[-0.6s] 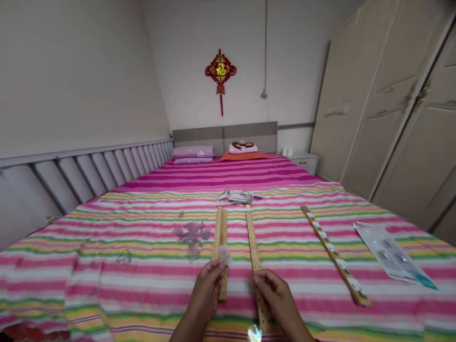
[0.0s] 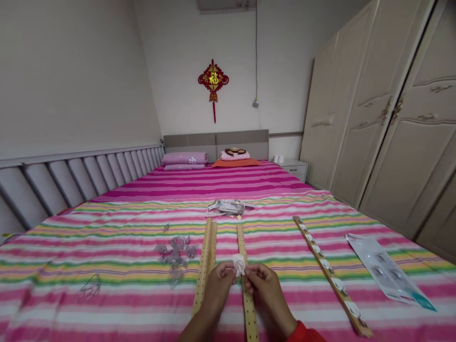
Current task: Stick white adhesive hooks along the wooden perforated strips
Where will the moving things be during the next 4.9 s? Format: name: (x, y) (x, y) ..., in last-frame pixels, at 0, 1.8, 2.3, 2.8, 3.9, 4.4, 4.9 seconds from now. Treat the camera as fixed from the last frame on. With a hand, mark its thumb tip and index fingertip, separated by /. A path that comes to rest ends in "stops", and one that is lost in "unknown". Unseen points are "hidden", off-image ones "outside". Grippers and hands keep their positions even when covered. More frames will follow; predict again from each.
clear adhesive hook: (239, 265) (240, 229) stops
right hand: (244, 268)/(246, 270) (244, 230)/(245, 233) (243, 231)/(245, 233) (246, 231)/(250, 237) unknown

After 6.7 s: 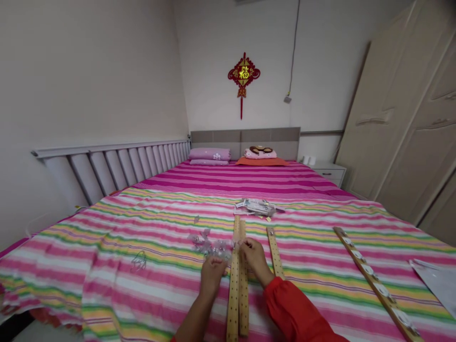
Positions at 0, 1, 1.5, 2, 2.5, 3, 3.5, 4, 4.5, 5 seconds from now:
clear adhesive hook: (236, 246) (275, 254) (274, 245) stops
clear adhesive hook: hidden hidden hidden hidden hidden hidden (213, 267) (211, 265) (213, 270) (209, 280)
left hand: (227, 260)/(222, 263) (270, 252)/(269, 253) (269, 246)/(269, 244) (269, 245)/(269, 245) (271, 241)/(269, 245) (272, 239)/(271, 245) (203, 269)/(202, 270) (202, 279)/(206, 259) (202, 278)/(207, 265) (202, 264)/(202, 271)
right hand: (240, 242)/(242, 249) (277, 249)/(280, 259) (278, 242)/(283, 249) (278, 242)/(282, 248) (277, 242)/(282, 248) (280, 239)/(282, 249) (264, 255)/(267, 261) (216, 265)/(215, 271) (219, 272)/(216, 279) (218, 278)/(215, 285)

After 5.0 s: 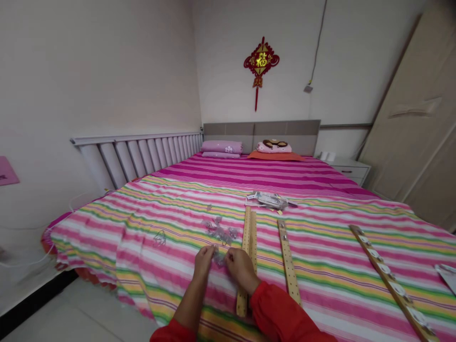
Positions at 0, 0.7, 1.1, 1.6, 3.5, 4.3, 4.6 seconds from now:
clear adhesive hook: (222, 259) (238, 266) (269, 279) (281, 285) (289, 250) stops
left hand: (215, 245)/(215, 252) (212, 247)/(211, 242) (229, 259)/(229, 256) (274, 289)/(279, 294) (283, 246)/(282, 247) (282, 248)/(279, 246) (279, 251)/(278, 251)
right hand: (229, 259)/(227, 264) (245, 264)/(250, 272) (277, 277)/(283, 287) (286, 285)/(295, 296) (293, 247)/(297, 256) (291, 247)/(295, 257) (302, 252)/(302, 264)

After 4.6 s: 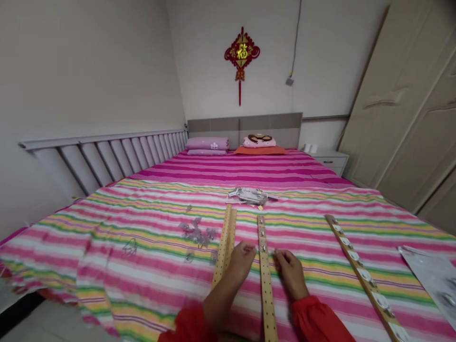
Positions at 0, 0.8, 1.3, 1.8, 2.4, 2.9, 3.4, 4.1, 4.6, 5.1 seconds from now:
clear adhesive hook: (214, 257) (212, 255) (220, 266) (229, 264) (264, 295) (273, 289) (266, 268) stops
left hand: (253, 250)/(253, 250) (208, 262)/(209, 264) (218, 276)/(213, 281) (229, 281)/(224, 272) (269, 315)/(265, 312) (264, 290)/(261, 289) (262, 265)/(261, 268) (259, 262)/(259, 264) (262, 263)/(260, 262) (260, 263)/(259, 267)
right hand: (275, 249)/(276, 260) (279, 270)/(278, 278) (282, 272)/(282, 283) (272, 305)/(270, 305) (272, 305)/(270, 310) (280, 289)/(283, 303) (272, 265)/(278, 274) (271, 260)/(276, 268) (270, 261)/(276, 270) (278, 259)/(277, 269)

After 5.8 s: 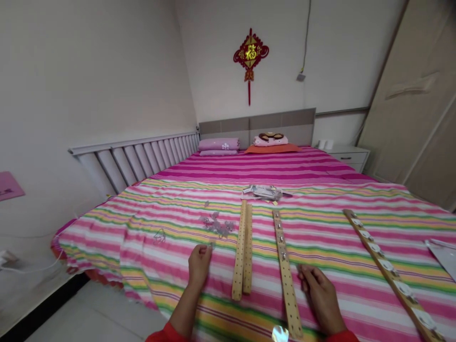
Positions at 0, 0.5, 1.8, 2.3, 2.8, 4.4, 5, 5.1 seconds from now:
clear adhesive hook: (210, 246) (210, 243) (291, 292) (289, 284) (286, 273) stops
clear adhesive hook: hidden hidden hidden hidden (226, 231) (224, 234) (218, 240) (217, 241)
left hand: (212, 245)/(208, 249) (207, 246)/(205, 252) (293, 303)/(288, 316) (287, 281)/(282, 283) (281, 270)/(280, 272) (230, 242)/(229, 242) (221, 239)/(222, 241) (221, 239)/(222, 241)
right hand: (301, 264)/(299, 271) (303, 266)/(302, 271) (303, 301)/(302, 311) (295, 283)/(297, 292) (292, 270)/(295, 279) (295, 273)/(295, 278) (267, 256)/(269, 261) (247, 248)/(247, 252)

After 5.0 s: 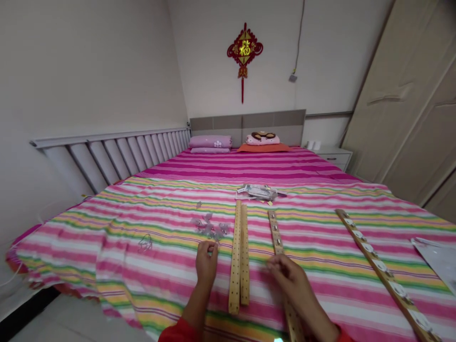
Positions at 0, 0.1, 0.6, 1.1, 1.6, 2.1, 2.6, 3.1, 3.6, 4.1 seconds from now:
clear adhesive hook: (212, 246) (211, 247) (211, 248) (212, 241) (211, 242) (200, 244) (199, 263) (253, 297) (273, 320) outside
clear adhesive hook: hidden hidden (217, 235) (217, 241) (218, 245) stops
left hand: (215, 244)/(216, 247) (215, 244)/(216, 247) (214, 247)/(216, 249) (211, 242)/(211, 237) (208, 244)/(211, 246) (200, 242)/(201, 243) (204, 263)/(203, 265) (255, 307)/(258, 300) (268, 331)/(257, 284) outside/(280, 302)
right hand: (267, 265)/(269, 270) (245, 256)/(246, 260) (220, 241)/(218, 245) (221, 246)/(221, 249) (227, 248)/(225, 250) (224, 253)/(223, 251) (225, 263)/(218, 254) (272, 312)/(267, 300) (307, 332)/(297, 321) outside

